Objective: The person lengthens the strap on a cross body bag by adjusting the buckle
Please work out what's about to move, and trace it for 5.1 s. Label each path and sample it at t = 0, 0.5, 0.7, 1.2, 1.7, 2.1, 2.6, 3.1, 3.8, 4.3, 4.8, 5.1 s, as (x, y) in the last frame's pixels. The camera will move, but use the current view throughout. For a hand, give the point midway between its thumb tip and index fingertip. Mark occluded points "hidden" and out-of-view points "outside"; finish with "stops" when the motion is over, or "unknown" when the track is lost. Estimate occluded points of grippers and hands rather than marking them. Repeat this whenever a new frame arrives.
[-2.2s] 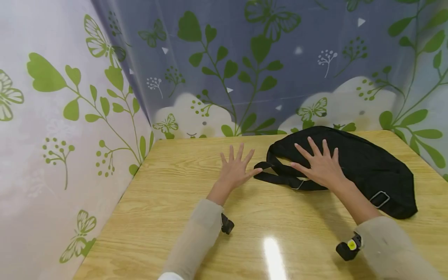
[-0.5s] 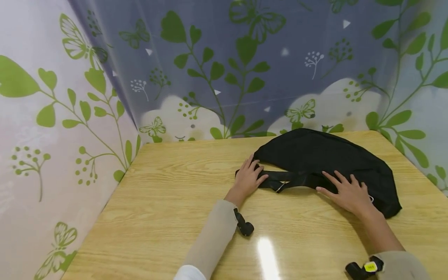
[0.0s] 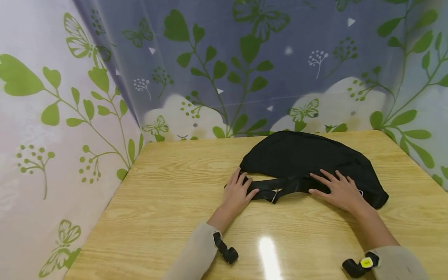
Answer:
black cross body bag: (310, 161) (293, 162) (293, 163) (292, 163) (279, 163) (267, 161) (263, 161) stops
left hand: (253, 182) (243, 182) (246, 175) (247, 177) (237, 179) (229, 180) (228, 180) (242, 188) (261, 206) (247, 194) (289, 186) (302, 180)
right hand: (307, 181) (296, 179) (304, 180) (318, 183) (306, 178) (295, 173) (287, 174) (285, 176) (300, 193) (305, 183) stops

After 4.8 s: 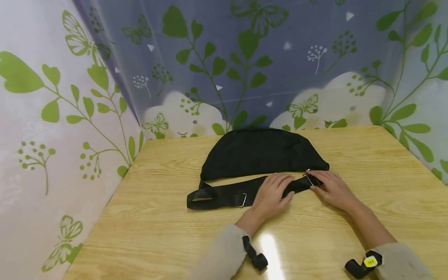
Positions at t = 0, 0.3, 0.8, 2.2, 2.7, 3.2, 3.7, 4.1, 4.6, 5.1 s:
left hand: (289, 181) (301, 175) (301, 175) (294, 173) (300, 172) (297, 172) (296, 173) (299, 172) (298, 172) (294, 173)

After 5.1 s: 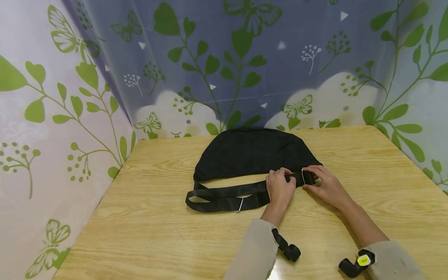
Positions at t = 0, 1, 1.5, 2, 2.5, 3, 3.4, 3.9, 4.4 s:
left hand: (288, 173) (294, 172) (293, 172) (289, 173) (293, 172) (300, 175) stops
right hand: (300, 177) (300, 177) (300, 177) (300, 177) (300, 176) (307, 171) stops

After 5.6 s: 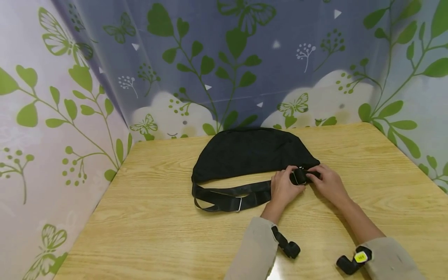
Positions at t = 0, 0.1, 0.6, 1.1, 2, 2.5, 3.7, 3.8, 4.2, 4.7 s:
left hand: (297, 175) (297, 175) (297, 174) (297, 175) (292, 172) (288, 170) stops

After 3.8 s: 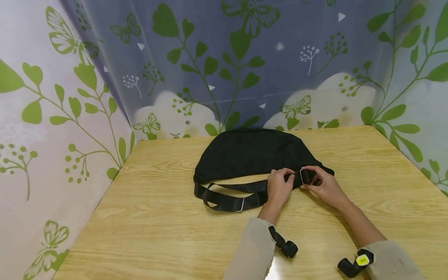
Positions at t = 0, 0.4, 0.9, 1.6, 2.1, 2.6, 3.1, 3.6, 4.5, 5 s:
left hand: (291, 172) (291, 172) (291, 172) (289, 172) (291, 172) (291, 172) (293, 171) (293, 175) (300, 180) (299, 179)

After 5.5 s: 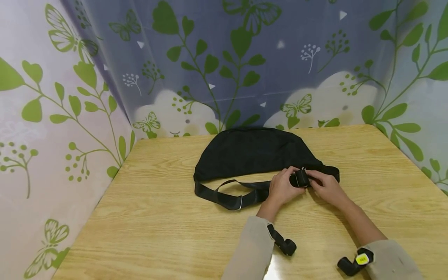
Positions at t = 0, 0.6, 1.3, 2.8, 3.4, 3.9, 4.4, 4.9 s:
left hand: (299, 177) (297, 179) (298, 179) (288, 173) stops

